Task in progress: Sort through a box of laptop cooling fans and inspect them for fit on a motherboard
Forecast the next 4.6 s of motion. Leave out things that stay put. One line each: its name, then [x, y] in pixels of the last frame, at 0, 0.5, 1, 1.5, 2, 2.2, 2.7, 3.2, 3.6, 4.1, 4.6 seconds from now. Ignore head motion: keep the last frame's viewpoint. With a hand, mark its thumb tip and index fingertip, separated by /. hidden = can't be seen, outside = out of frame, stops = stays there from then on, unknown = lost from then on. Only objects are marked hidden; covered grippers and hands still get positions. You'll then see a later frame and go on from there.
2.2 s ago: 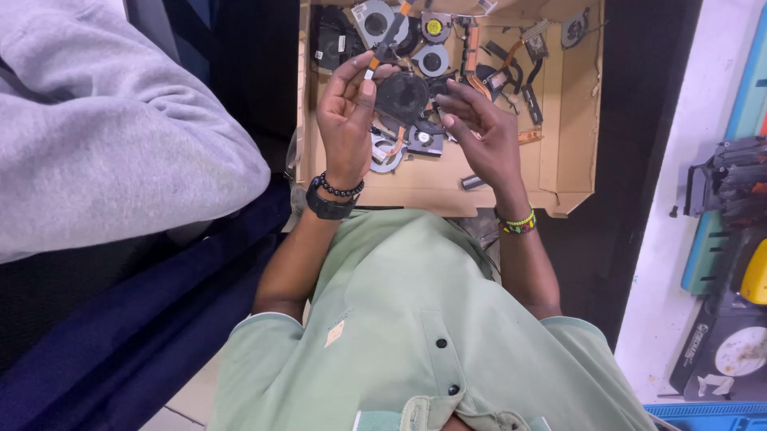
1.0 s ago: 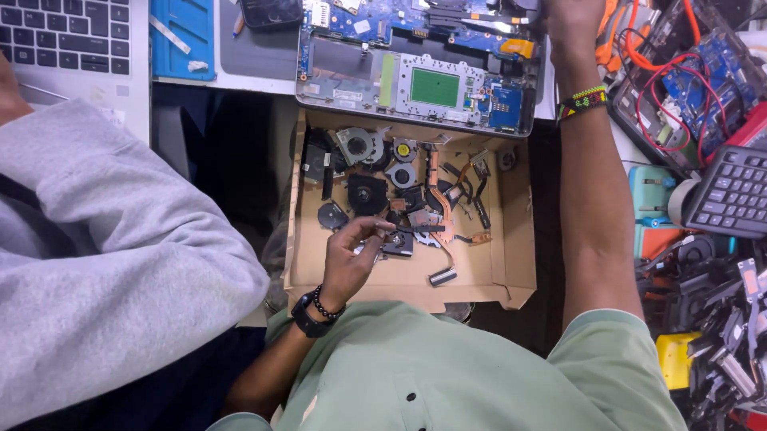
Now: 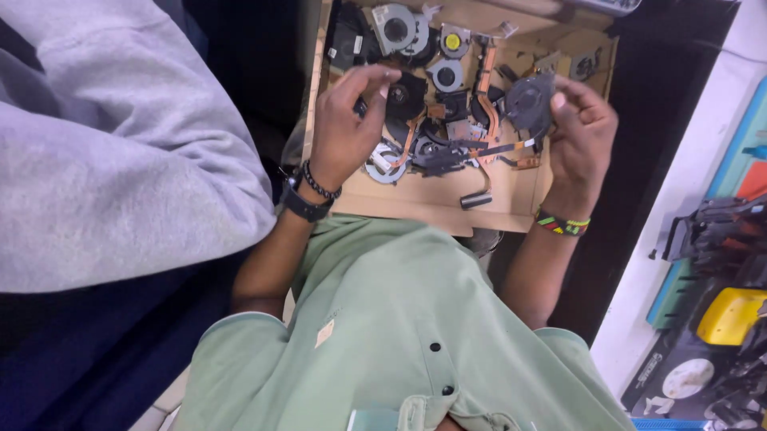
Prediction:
black fan with black heat pipe: [530, 103] [456, 181] [455, 198] [418, 184] [418, 207] [417, 201] [412, 209] [412, 224] [413, 218] [406, 214] [403, 217]
square black fan: [404, 95] [404, 95] [397, 94] [412, 172] hidden hidden hidden hidden hidden hidden hidden
small black and silver fan: [431, 153] [431, 153] [431, 153] [428, 152] [425, 151] [429, 146] [415, 198] [416, 214] [418, 209] [414, 203] [409, 204]
black fan with copper pipe and silver fins: [401, 129] [401, 129] [401, 129] [401, 129] [401, 129] [401, 129] [401, 129] [401, 129] [406, 128] [417, 147] [465, 164]
left hand: [381, 89]/[397, 74] [441, 193]/[438, 169] [448, 202]/[448, 186] [425, 186]/[435, 166] [414, 206]/[421, 197] [413, 200]/[420, 192] [412, 205]/[416, 192] [378, 212]/[408, 189] [392, 207]/[415, 187] [370, 205]/[412, 182] [395, 207]/[400, 180]
right hand: [553, 98]/[551, 78] [484, 178]/[482, 167] [393, 109]/[415, 69] [427, 182]/[430, 165] [416, 171]/[418, 139] [423, 162]/[419, 150] [427, 208]/[431, 197] [404, 159]/[403, 125] [420, 153]/[396, 110] [416, 158]/[407, 127] [465, 152]/[478, 134]

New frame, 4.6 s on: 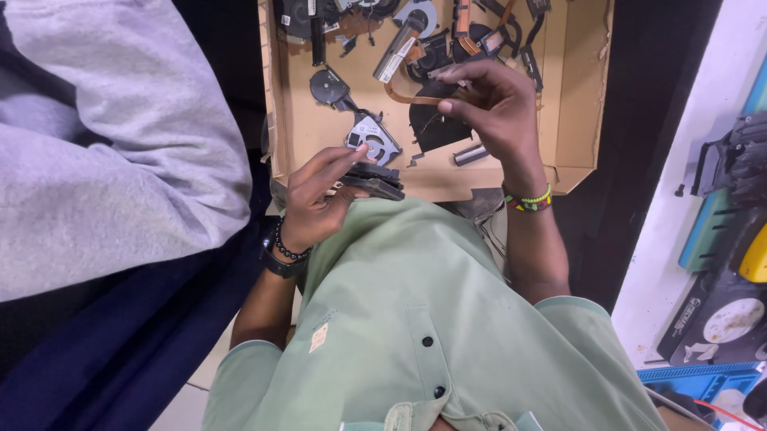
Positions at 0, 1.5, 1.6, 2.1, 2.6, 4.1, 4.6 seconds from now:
black fan with black heat pipe: [374, 188] [380, 173] [388, 174] [366, 154] [350, 148] [327, 146] [324, 147]
black fan with copper pipe and silver fins: [439, 117] [369, 140] [373, 141] [348, 123] hidden hidden hidden
silver-cased fan: hidden outside outside [380, 5] [361, 114] hidden hidden
left hand: [365, 179]/[363, 148] [367, 161]/[363, 135] [373, 164]/[366, 138] [349, 140]/[353, 121] [333, 139]/[331, 116] [299, 131]/[289, 107] [303, 133]/[293, 114]
right hand: [437, 103]/[448, 79] [341, 18]/outside [348, 15]/outside [397, 20]/[395, 12] [411, 119]/[395, 108] [380, 57]/[366, 72] [311, 36]/outside

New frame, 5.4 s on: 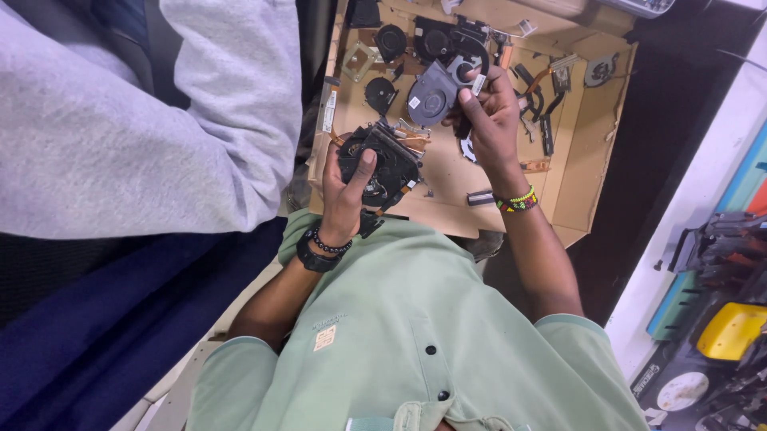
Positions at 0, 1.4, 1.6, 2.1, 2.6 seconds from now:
black fan with black heat pipe: [379, 170] [429, 126] [451, 111] [438, 94] [508, 86]
copper heat pipe with fin block: [481, 199] hidden hidden [482, 192] [443, 193]
left hand: [370, 152]/[361, 133] [396, 115]/[382, 96] [414, 102]/[396, 75] [416, 76]/[401, 52] [433, 97]/[415, 53]
right hand: [461, 92]/[470, 80] [437, 146]/[438, 130] [442, 151]/[442, 128] [479, 161]/[493, 133] [464, 178]/[460, 157]

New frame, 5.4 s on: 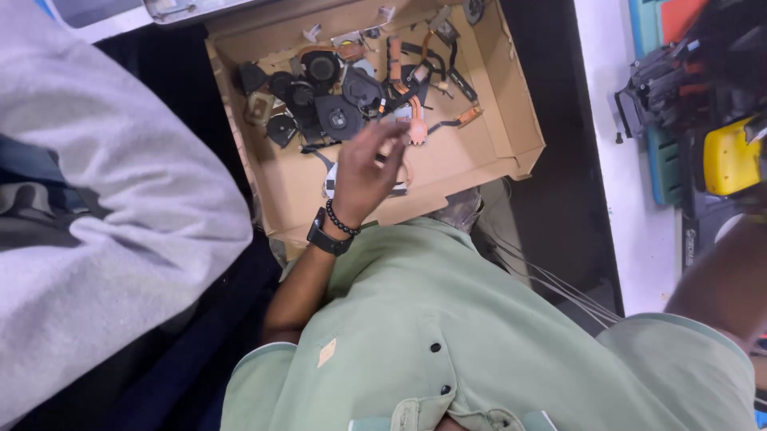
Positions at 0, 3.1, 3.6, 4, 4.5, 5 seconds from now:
silver and black fan pair with heat pipes: hidden hidden hidden hidden [416, 109] [379, 146]
left hand: [405, 142]/[410, 127] [398, 106]/[392, 74] [436, 117]/[431, 67] [455, 130]/[445, 77] [382, 99]/[387, 76] [337, 134]/[318, 102]

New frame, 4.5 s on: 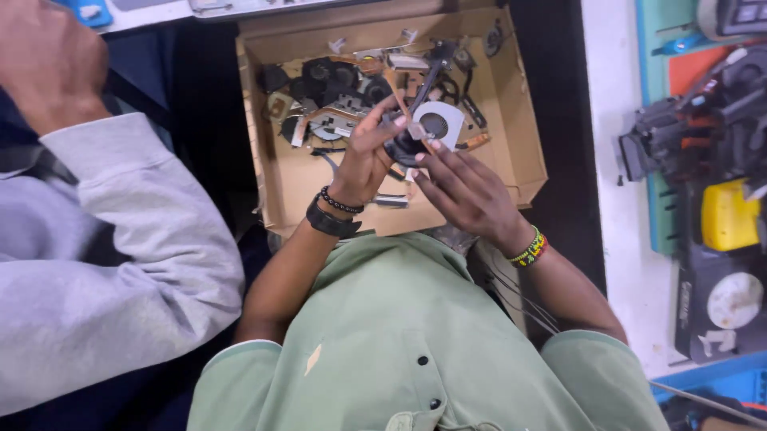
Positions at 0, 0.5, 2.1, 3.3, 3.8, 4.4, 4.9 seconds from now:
shallow cardboard box: [391, 117] [391, 117] [382, 124] [379, 136] stops
silver and black fan pair with heat pipes: [425, 129] [387, 160] [398, 161] stops
small copper heatsink with silver fins: hidden hidden hidden hidden hidden [495, 150] [429, 198]
left hand: [394, 116]/[402, 95] [348, 144]/[335, 111] [264, 181]/[250, 158] [369, 193]/[382, 152] [368, 189]/[372, 152] [408, 172]/[410, 116] [376, 194]/[385, 158]
right hand: [433, 178]/[415, 173] [439, 136]/[433, 139] [529, 138]/[532, 134] unknown

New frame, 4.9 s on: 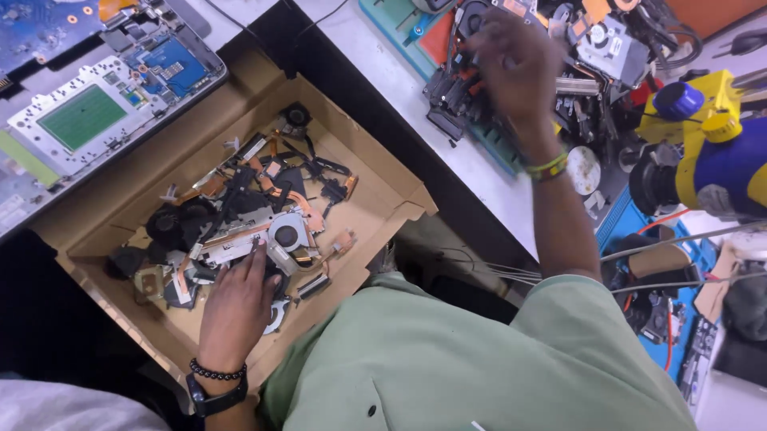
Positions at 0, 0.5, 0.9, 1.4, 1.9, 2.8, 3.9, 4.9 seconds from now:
copper twin-ring heatsink: hidden hidden [586, 23] [611, 17] [254, 218] [239, 216] stops
fan with wide silver plate: [611, 48] [611, 48] [611, 48] [611, 48] [611, 48] [601, 31] [282, 230] [282, 230]
left hand: [275, 279]/[263, 243] [252, 306]/[258, 246] [243, 303]/[261, 246] [264, 276]/[265, 241] [271, 248]/[246, 221] [292, 272]/[280, 243] [272, 265]/[261, 239] [300, 271]/[288, 238]
right hand: [488, 35]/[480, 21] [618, 25]/[599, 1] [552, 22]/[582, 26] [662, 39]/[636, 24] [287, 277]/[272, 270] [572, 67]/[585, 4] [305, 239]/[268, 196] [591, 10]/outside

